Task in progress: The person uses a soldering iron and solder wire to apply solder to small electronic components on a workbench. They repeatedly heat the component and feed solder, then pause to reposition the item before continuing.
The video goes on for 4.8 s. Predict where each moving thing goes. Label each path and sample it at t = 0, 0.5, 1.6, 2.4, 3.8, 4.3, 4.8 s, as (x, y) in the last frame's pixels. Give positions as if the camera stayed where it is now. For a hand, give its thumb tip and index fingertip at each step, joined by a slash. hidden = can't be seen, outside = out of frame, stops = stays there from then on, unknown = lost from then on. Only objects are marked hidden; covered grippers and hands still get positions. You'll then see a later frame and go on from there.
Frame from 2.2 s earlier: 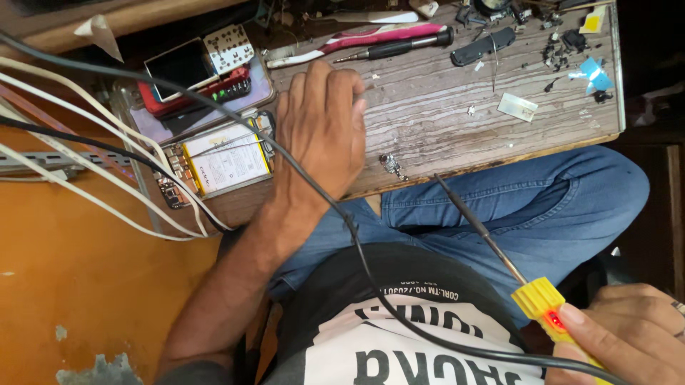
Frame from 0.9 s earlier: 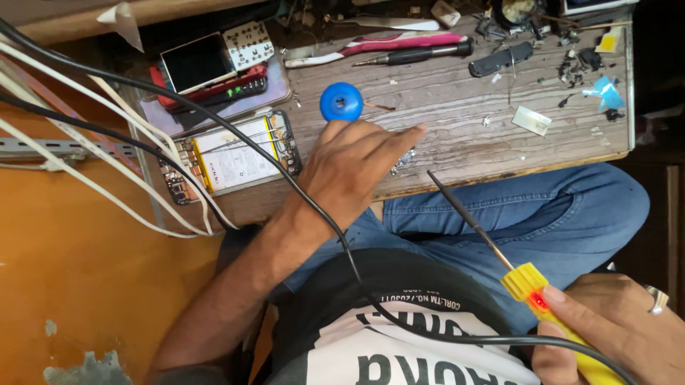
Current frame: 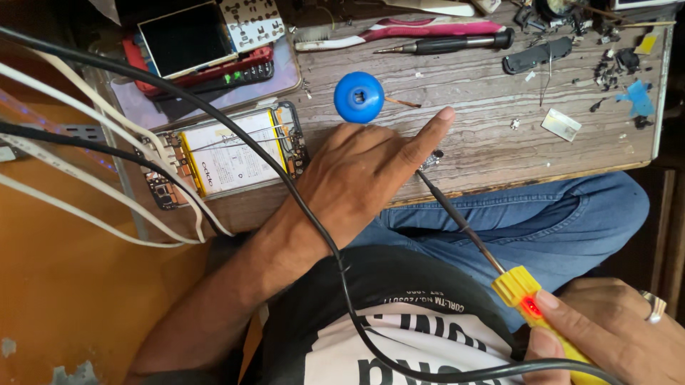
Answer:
left hand: (397, 166)/(441, 115) (405, 165)/(436, 117) (401, 161)/(435, 115) (400, 163)/(434, 117) (408, 169)/(452, 117) (407, 173)/(441, 110) (415, 190)/(448, 104)
right hand: (556, 341)/(535, 292) (557, 339)/(537, 291) (541, 324)/(537, 293) (543, 332)/(539, 294) (551, 343)/(542, 296) (553, 347)/(545, 308) (548, 345)/(544, 301)

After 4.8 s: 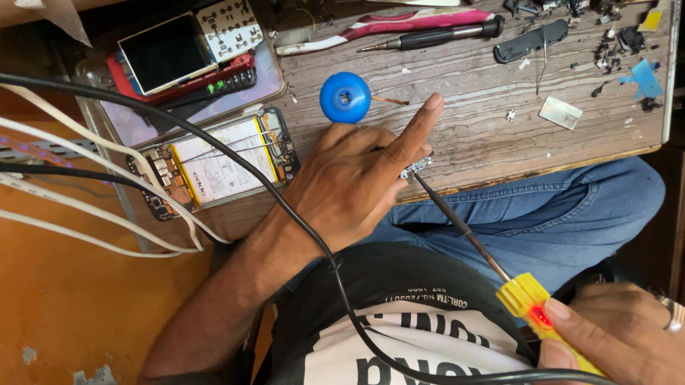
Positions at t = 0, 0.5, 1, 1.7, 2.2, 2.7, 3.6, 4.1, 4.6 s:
yellow soldering iron: (522, 295) (516, 288) (514, 285) (513, 286) (512, 286) (512, 284) (514, 285) stops
right hand: (553, 342)/(548, 298) (559, 344)/(542, 296) (547, 339)/(536, 291) (544, 343)/(531, 289) (538, 328)/(538, 288) (535, 322)/(534, 286) (557, 347)/(544, 296) (558, 339)/(540, 293) (540, 324)/(537, 292)

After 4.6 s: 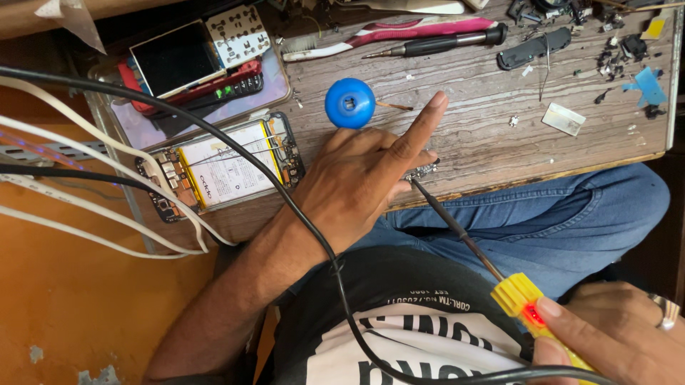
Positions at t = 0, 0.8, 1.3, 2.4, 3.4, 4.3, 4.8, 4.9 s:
yellow soldering iron: (517, 294) (515, 291) (519, 293) (515, 294) (621, 309) (606, 303) (601, 299) (595, 299)
left hand: (417, 190)/(437, 101) (417, 190)/(437, 102) (417, 189)/(438, 102) (416, 190)/(434, 101) (548, 71)/(596, 25) (572, 38)/(589, 37) (585, 20)/outside (598, 15)/outside
right hand: (545, 329)/(541, 296) (551, 341)/(541, 301) (552, 347)/(546, 302) (554, 344)/(542, 297) (635, 349)/(657, 325) (609, 342)/(633, 321) (600, 341)/(625, 321) (596, 338)/(619, 318)

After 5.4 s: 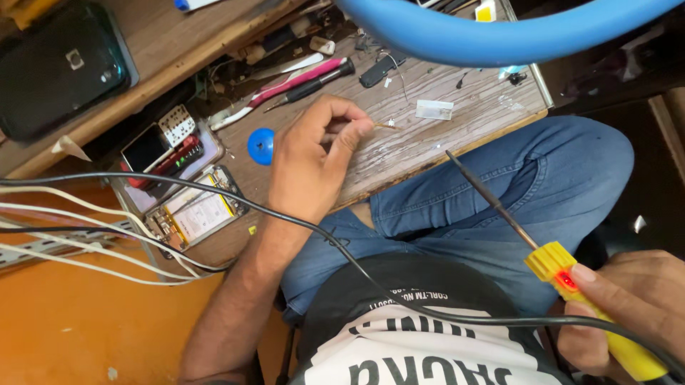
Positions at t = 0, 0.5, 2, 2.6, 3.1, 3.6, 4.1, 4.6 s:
yellow soldering iron: (550, 262) (518, 232) (469, 199) (464, 198) (464, 199) (463, 199) (460, 199) (512, 220)
thin brown stick: (384, 126) (372, 121) (370, 119) (368, 120) (369, 119) (369, 120) (369, 120) (364, 80)
left hand: (364, 124)/(358, 120) (356, 115)/(346, 112) (353, 115)/(344, 110) (353, 115)/(344, 110) (353, 115)/(344, 111) (353, 115)/(346, 112) (352, 114)/(345, 111) (347, 87)/(340, 79)
right hand: (572, 311)/(563, 276) (534, 277)/(537, 236) (475, 234)/(495, 205) (464, 232)/(490, 202) (461, 240)/(490, 205) (459, 242)/(487, 208) (454, 243)/(484, 205) (523, 286)/(535, 234)

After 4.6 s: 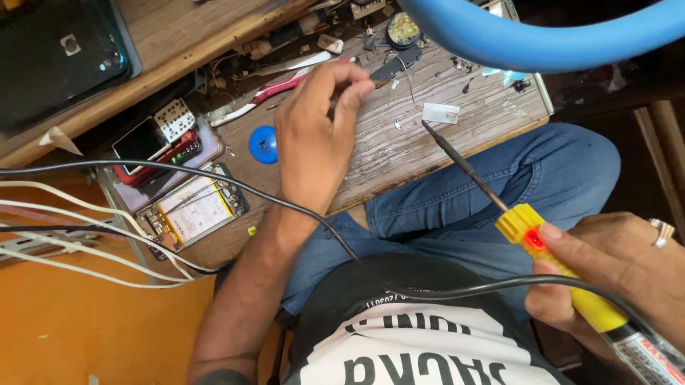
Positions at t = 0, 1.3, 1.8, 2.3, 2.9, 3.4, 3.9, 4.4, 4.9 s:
yellow soldering iron: (520, 224) (521, 230) (548, 225) (560, 219) (599, 221) (621, 226) (646, 233) (673, 240) (648, 233)
metal tweezers: (195, 198) (195, 198) (195, 198) (195, 198) (195, 198) (195, 198) (253, 165) (308, 134) hidden
left hand: (363, 88)/(356, 79) (394, 140)/(384, 110) (390, 156)/(389, 143) (271, 104)/(266, 93) (224, 125)/(214, 104) (181, 185)/(173, 167) (205, 195)/(206, 184) (316, 142)/(303, 131) (363, 161)/(347, 145)
right hand: (530, 288)/(543, 237) (530, 279)/(537, 235) (561, 259)/(579, 231) (572, 249)/(598, 232) (570, 236)/(602, 228) unknown

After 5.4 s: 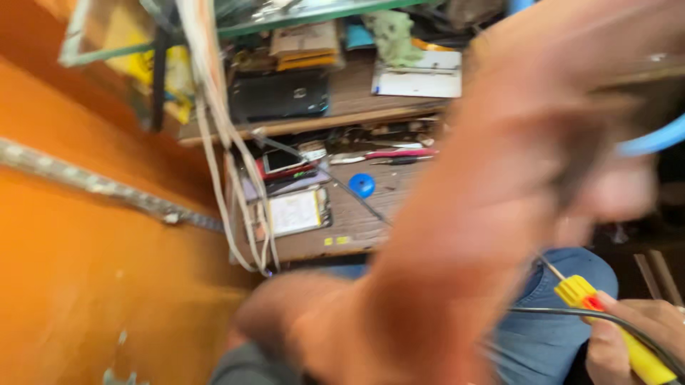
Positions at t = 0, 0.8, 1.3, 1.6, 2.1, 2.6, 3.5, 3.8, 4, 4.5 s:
yellow soldering iron: (576, 291) (572, 309) (570, 317) (625, 277) (644, 346) (651, 354) (555, 297) (556, 298) (561, 304) (546, 294)
metal tweezers: hidden hidden (463, 278) (463, 278) (396, 190) (400, 197) (408, 210) stops
left hand: (486, 381)/(473, 245) outside (411, 280)/(418, 194) (327, 263)/(340, 244) (387, 220)/(395, 198) (400, 238)/(407, 222) stops
right hand: (594, 323)/(597, 302) (543, 367)/(542, 320) (598, 349)/(583, 313) (627, 325)/(632, 298) (658, 377)/(678, 359) outside (580, 313)/(588, 299) (582, 315)/(590, 303) (576, 321)/(581, 303) (568, 310)/(575, 300)

